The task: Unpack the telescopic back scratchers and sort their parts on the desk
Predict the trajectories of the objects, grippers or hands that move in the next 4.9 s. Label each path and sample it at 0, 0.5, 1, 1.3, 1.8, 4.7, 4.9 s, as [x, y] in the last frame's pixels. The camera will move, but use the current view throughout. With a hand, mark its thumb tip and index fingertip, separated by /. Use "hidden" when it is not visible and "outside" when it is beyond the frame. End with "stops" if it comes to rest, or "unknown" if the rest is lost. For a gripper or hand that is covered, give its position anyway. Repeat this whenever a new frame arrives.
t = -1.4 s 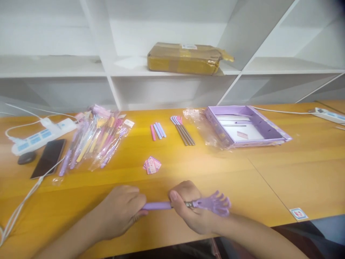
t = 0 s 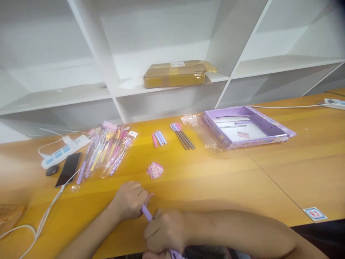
purple handle grip: [145, 211] [148, 202] [148, 192] [148, 194] [147, 195] [151, 141] [151, 141]
metal rod with purple claw: [170, 250] [182, 248] [189, 224] [173, 225] [168, 231] hidden [188, 134]
purple handle grip: [115, 167] [115, 167] [115, 167] [115, 167] [115, 167] [120, 165] [119, 178]
metal rod with purple claw: hidden hidden hidden hidden hidden [132, 155] [132, 162]
pink label card: [133, 134] [133, 134] [133, 134] [133, 134] [133, 134] [141, 145] [144, 147]
clear plastic wrapper: [121, 155] [121, 155] [121, 155] [121, 155] [121, 155] [128, 158] [127, 168]
left hand: [150, 192]/[142, 202] [154, 185]/[144, 193] [149, 187]/[146, 193] [152, 185]/[146, 193] [152, 178]/[146, 187] [130, 145]/[127, 138] [141, 156]/[141, 147]
right hand: outside/[164, 247] [154, 252]/[177, 245] [154, 230]/[147, 205] [146, 234]/[148, 226] [139, 232]/[156, 227] [189, 144]/[185, 144] [181, 151]/[177, 151]

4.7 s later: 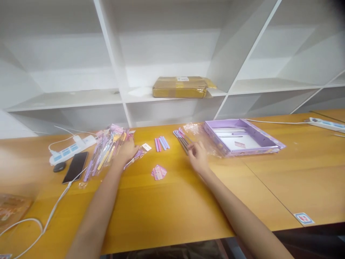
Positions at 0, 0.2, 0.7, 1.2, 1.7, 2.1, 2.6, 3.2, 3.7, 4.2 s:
purple handle grip: [128, 165] [127, 175] [124, 226] [131, 231] [127, 234] [127, 233] [126, 236] [126, 233] [126, 233] [119, 231]
metal rod with purple claw: [137, 156] [138, 163] [141, 190] [149, 203] [148, 205] [149, 203] [149, 207] [147, 206] stops
pink label card: [146, 147] [149, 150] [153, 169] [160, 184] [157, 183] [156, 181] [158, 184] [157, 184] [158, 183] [167, 176]
clear plastic wrapper: [135, 158] [134, 167] [132, 208] [138, 221] [137, 223] [138, 221] [138, 224] [137, 222] [137, 221] [133, 219]
left hand: [136, 146]/[134, 140] [146, 158]/[146, 149] [154, 172]/[155, 177] [161, 201]/[162, 197] [161, 204]/[161, 199] [160, 204]/[164, 193] [160, 206]/[165, 195] [158, 205]/[163, 197] [157, 188]/[162, 200] [159, 190]/[165, 195]
right hand: [192, 149]/[189, 149] [185, 154]/[181, 155] [161, 175]/[166, 172] [161, 190]/[167, 187] [161, 188]/[163, 185] [162, 184]/[161, 183] [160, 188]/[159, 184] [164, 186]/[163, 186] [167, 176]/[162, 181] [170, 170]/[169, 173]

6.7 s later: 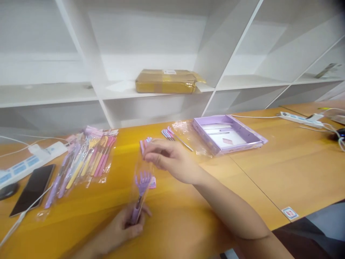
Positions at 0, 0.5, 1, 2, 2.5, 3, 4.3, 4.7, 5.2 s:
purple handle grip: [135, 217] [141, 216] [142, 218] [139, 216] [145, 221] [140, 218] hidden [144, 233] [140, 224]
metal rod with purple claw: [142, 193] [150, 197] [153, 198] [161, 203] [168, 219] [167, 224] [169, 237] [172, 258] [167, 249]
clear plastic wrapper: [142, 180] [186, 103] [192, 134] [192, 139] stops
left hand: [142, 231]/[147, 222] [141, 218]/[138, 231] [143, 217]/[136, 231] [146, 214]/[144, 223] [148, 222]/[144, 226] [136, 213]/[135, 220] [141, 219]/[137, 224] [148, 219]/[138, 230] [147, 213]/[136, 223]
right hand: [145, 155]/[147, 161] [172, 126]/[169, 127] [198, 132]/[198, 133] unknown

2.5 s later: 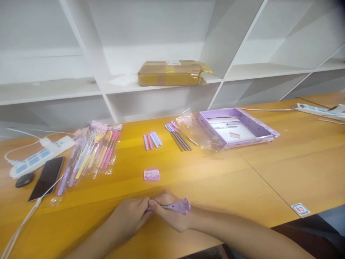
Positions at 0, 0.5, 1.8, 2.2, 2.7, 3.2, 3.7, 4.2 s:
purple handle grip: [148, 209] [144, 206] hidden [147, 219] [143, 211] [140, 210] [131, 198] [116, 185]
metal rod with purple claw: [170, 207] [169, 212] [172, 223] [173, 242] [169, 234] [167, 232] [166, 225] [180, 159]
left hand: [151, 209]/[147, 213] [139, 201]/[139, 207] [144, 207]/[141, 211] [151, 206]/[142, 216] [150, 201]/[140, 210] [146, 198]/[136, 207] [134, 189]/[124, 198] [123, 178]/[112, 188]
right hand: [149, 203]/[151, 221] [149, 203]/[158, 214] [144, 227]/[159, 222] [152, 234]/[162, 232] [148, 232]/[161, 230] [144, 231]/[160, 229] [150, 230]/[167, 229] [166, 151]/[164, 151]

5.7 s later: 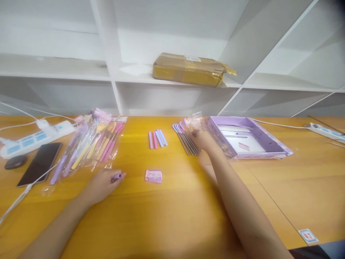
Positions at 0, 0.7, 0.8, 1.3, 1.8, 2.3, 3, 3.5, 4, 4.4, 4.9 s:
purple handle grip: [116, 176] [117, 176] [117, 175] [117, 174] [119, 166] [137, 171] [148, 143] stops
yellow back scratcher: hidden hidden hidden hidden hidden hidden hidden hidden [105, 148] [146, 187] [131, 223]
pink label card: hidden hidden hidden hidden hidden hidden hidden hidden hidden [162, 171] [156, 176]
clear plastic wrapper: hidden hidden hidden hidden hidden hidden hidden hidden hidden [143, 189] [123, 232]
left hand: [124, 174]/[111, 181] [124, 174]/[111, 181] [124, 174]/[111, 181] [124, 173]/[112, 180] [121, 168]/[124, 167] [135, 175]/[141, 168] [130, 136]/[132, 132] [101, 135]/[92, 129] [111, 149]/[113, 142] [151, 195]/[150, 176] [155, 200]/[158, 186]
right hand: [189, 135]/[192, 139] [188, 138]/[192, 142] [187, 138]/[191, 142] [185, 134]/[185, 139] [183, 134]/[183, 138] [158, 185]/[152, 182] [160, 189]/[159, 194] [160, 186]/[161, 192] [160, 183]/[156, 181] [163, 180]/[159, 178] [163, 182]/[163, 173]

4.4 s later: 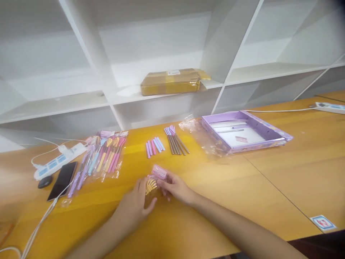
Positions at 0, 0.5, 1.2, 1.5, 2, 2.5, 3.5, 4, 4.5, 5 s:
yellow back scratcher: [148, 189] [136, 221] [130, 229] [130, 229] [117, 228] [117, 233] [159, 201] [160, 206] [162, 203] [158, 191]
pink label card: [159, 173] [155, 179] [159, 185] [158, 186] [161, 179] [155, 177] stops
clear plastic wrapper: [146, 191] [129, 228] [123, 235] [122, 234] [115, 232] [122, 229] [165, 184] [182, 170] [224, 105] [203, 135]
left hand: [152, 196]/[150, 179] [154, 199]/[159, 188] [154, 203]/[159, 187] [154, 206]/[160, 188] [140, 220]/[151, 214] [142, 224]/[152, 219] [158, 217]/[158, 216] [158, 222]/[158, 222] [159, 220]/[161, 223] [154, 200]/[160, 208]
right hand: [156, 180]/[157, 179] [162, 184]/[161, 175] [167, 177]/[167, 182] [163, 181]/[161, 185] [166, 172]/[165, 177] [159, 170]/[156, 171] [178, 153]/[183, 168] [188, 170]/[187, 170] [226, 102]/[225, 107] [200, 127]/[201, 121]

